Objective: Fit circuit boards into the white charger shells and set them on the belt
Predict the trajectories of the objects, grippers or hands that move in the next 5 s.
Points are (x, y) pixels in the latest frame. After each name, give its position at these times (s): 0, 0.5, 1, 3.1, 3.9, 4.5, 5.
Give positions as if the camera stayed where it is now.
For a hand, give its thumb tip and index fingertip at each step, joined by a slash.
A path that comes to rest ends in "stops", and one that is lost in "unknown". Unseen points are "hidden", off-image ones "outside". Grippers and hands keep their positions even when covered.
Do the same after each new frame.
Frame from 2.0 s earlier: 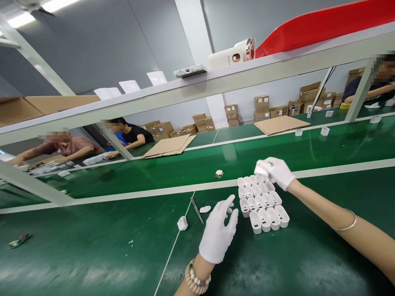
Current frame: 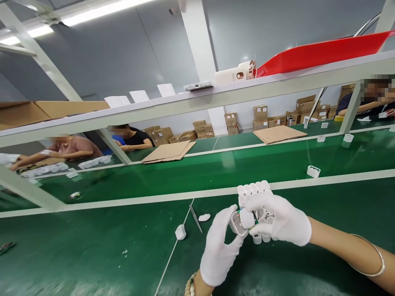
white charger shell: (238, 224) (237, 224) (236, 224) hidden (248, 265) (247, 251) (243, 237)
small circuit board with white pad: hidden (245, 223) (243, 223) (242, 260) (247, 264) (246, 251) hidden

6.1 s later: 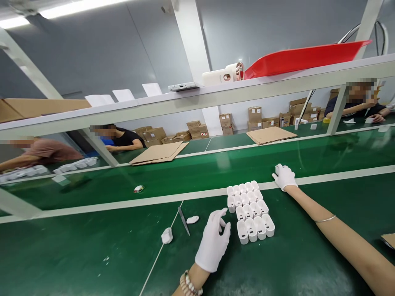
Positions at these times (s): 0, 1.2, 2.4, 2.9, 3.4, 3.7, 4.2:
white charger shell: (279, 170) (301, 168) hidden hidden hidden hidden hidden
white charger shell: (230, 192) hidden (229, 212) (228, 212) (228, 211) (227, 210) (223, 197)
small circuit board with white pad: (139, 189) (139, 189) (139, 189) (139, 189) (140, 186) (115, 178) (222, 184)
left hand: (225, 223)/(227, 210) (228, 212)/(232, 216) (229, 220)/(233, 217) (236, 221)/(236, 213) unknown
right hand: (273, 172)/(278, 167) (270, 176)/(269, 173) (262, 173)/(262, 170) (185, 184)/(185, 181) (176, 179)/(177, 178) (201, 179)/(199, 167) (244, 199)/(235, 188)

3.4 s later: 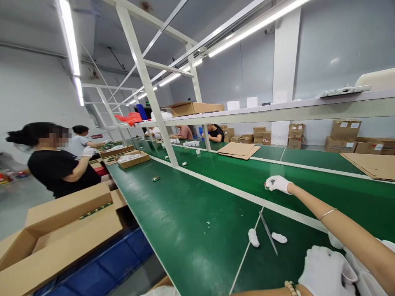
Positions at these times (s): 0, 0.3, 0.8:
white charger shell: (340, 262) (339, 261) (387, 259)
small circuit board with white pad: (268, 186) (387, 206) outside
right hand: (262, 182)/(261, 181) (324, 205)/(310, 186) outside

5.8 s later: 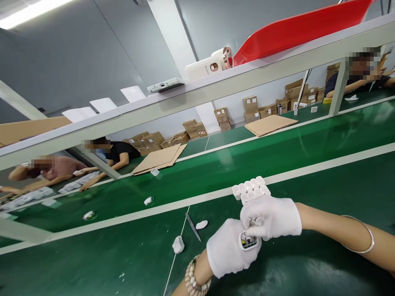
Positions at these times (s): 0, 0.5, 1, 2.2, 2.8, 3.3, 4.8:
white charger shell: hidden (246, 234) (237, 196) hidden hidden hidden (330, 145)
white charger shell: hidden hidden hidden (236, 193) (233, 193) (230, 192) (237, 224)
small circuit board with white pad: (149, 201) (149, 201) (149, 201) (149, 201) (149, 201) (161, 194) hidden
right hand: (248, 233)/(253, 236) (240, 225)/(246, 224) unknown

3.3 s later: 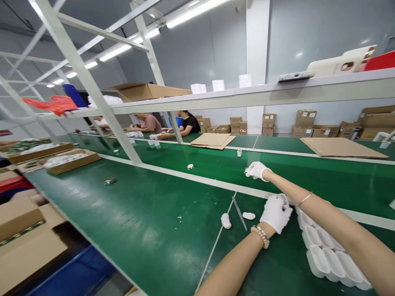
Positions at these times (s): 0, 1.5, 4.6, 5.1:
white charger shell: (285, 201) outside hidden outside
small circuit board with white pad: (248, 172) hidden (394, 274) (385, 279)
left hand: (292, 206)/(289, 204) (371, 254)/(343, 240) unknown

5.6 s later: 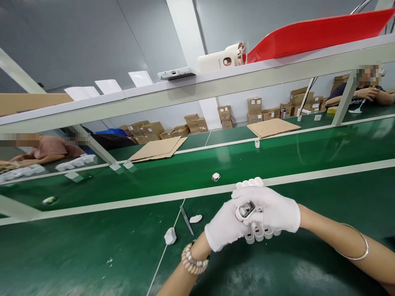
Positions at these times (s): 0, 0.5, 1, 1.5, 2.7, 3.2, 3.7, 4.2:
white charger shell: (246, 210) (264, 172) (375, 153) stops
white charger shell: hidden (240, 187) (231, 191) (230, 187) (226, 210) (229, 213) (237, 225) (236, 230)
small circuit board with white pad: (216, 177) (216, 177) (216, 177) (230, 168) (237, 214) (238, 219) (239, 233) (238, 238)
right hand: (247, 218)/(237, 213) (264, 170)/(265, 169) (236, 170)/(235, 167) (239, 171)/(238, 164) (253, 217)/(246, 223) (258, 217)/(246, 226) (239, 273)/(231, 229) (231, 267)/(237, 243)

